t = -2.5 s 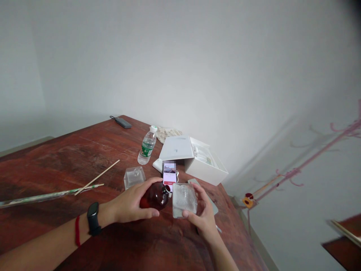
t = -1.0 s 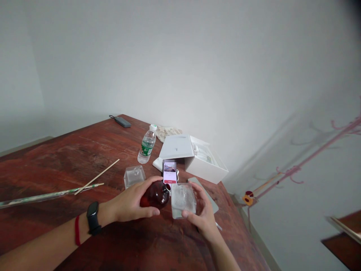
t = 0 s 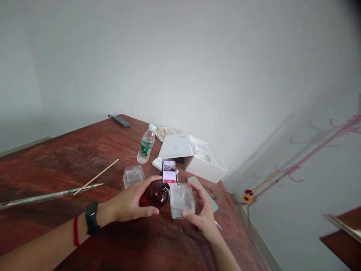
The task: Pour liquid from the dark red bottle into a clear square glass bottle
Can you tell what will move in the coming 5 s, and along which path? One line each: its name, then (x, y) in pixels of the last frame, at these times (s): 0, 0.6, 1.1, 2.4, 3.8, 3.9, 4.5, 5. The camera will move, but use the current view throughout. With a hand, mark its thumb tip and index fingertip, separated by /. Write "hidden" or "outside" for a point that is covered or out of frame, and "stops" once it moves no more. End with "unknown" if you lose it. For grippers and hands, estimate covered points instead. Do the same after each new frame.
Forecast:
left hand: (160, 214)/(162, 179) (159, 213)/(162, 179) (159, 212)/(161, 179) (160, 213)/(162, 179) (160, 216)/(163, 180) (161, 218)/(164, 180) (161, 224)/(166, 181) (162, 221)/(166, 180)

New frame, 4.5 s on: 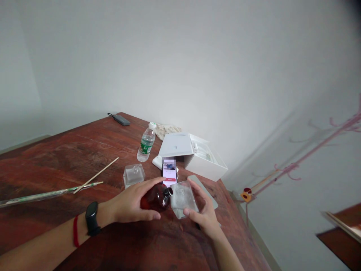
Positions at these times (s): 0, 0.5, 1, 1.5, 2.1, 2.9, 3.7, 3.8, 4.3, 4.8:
clear square glass bottle: (183, 199) (183, 200) (183, 199) (183, 201) (185, 199) (187, 200) (189, 200) (189, 200) (190, 199) (191, 197)

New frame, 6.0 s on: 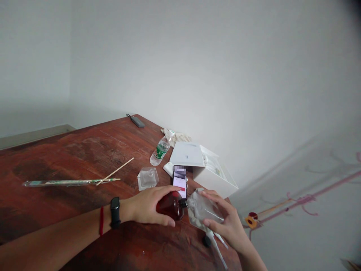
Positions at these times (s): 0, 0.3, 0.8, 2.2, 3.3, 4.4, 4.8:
dark red bottle: (170, 206) (170, 207) (170, 206) (169, 204) (169, 205) (167, 200) (166, 200)
clear square glass bottle: (205, 210) (204, 211) (204, 209) (203, 207) (203, 208) (192, 210) (191, 210)
left hand: (179, 233)/(183, 192) (178, 233)/(183, 193) (177, 233)/(182, 192) (175, 229)/(181, 192) (177, 230)/(182, 192) (172, 213)/(175, 185) (172, 212)/(175, 184)
right hand: (202, 221)/(200, 196) (202, 221)/(200, 196) (202, 221)/(200, 195) (201, 216)/(197, 193) (202, 217)/(198, 194) (194, 219)/(192, 194) (193, 218)/(189, 193)

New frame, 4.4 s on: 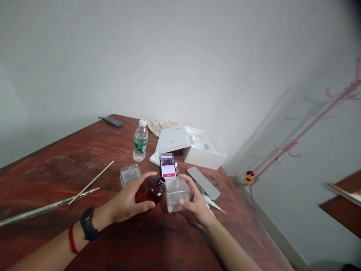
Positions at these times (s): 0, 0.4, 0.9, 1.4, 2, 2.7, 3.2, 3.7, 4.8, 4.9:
left hand: (155, 205)/(157, 175) (155, 203)/(157, 175) (154, 201)/(155, 173) (152, 199)/(154, 172) (152, 199)/(153, 172) (152, 196)/(153, 170) (153, 195)/(153, 170) (149, 194)/(151, 171) (149, 202)/(157, 174) (150, 203)/(157, 174)
right hand: (179, 203)/(177, 177) (178, 202)/(174, 178) (176, 202)/(174, 179) (178, 204)/(175, 178) (177, 203)/(174, 180) (175, 200)/(173, 180) (177, 200)/(174, 180) (181, 195)/(175, 177) (183, 194)/(177, 178) unknown

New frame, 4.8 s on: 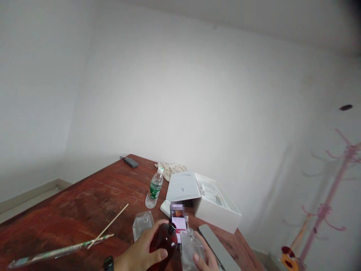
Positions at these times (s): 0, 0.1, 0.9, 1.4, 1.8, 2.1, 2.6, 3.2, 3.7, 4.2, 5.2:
dark red bottle: (163, 245) (162, 245) (162, 250) (162, 253) (164, 252) (164, 250) (165, 250) (166, 248) (168, 245) (168, 245) (166, 255)
left hand: (166, 255)/(171, 225) (167, 255)/(171, 224) (170, 265)/(173, 227) (166, 261)/(168, 225) (168, 264)/(169, 226) (167, 262)/(169, 226) (166, 264)/(169, 227) (166, 262)/(170, 227) (165, 261)/(172, 228) (168, 266)/(173, 228) (171, 269)/(171, 227)

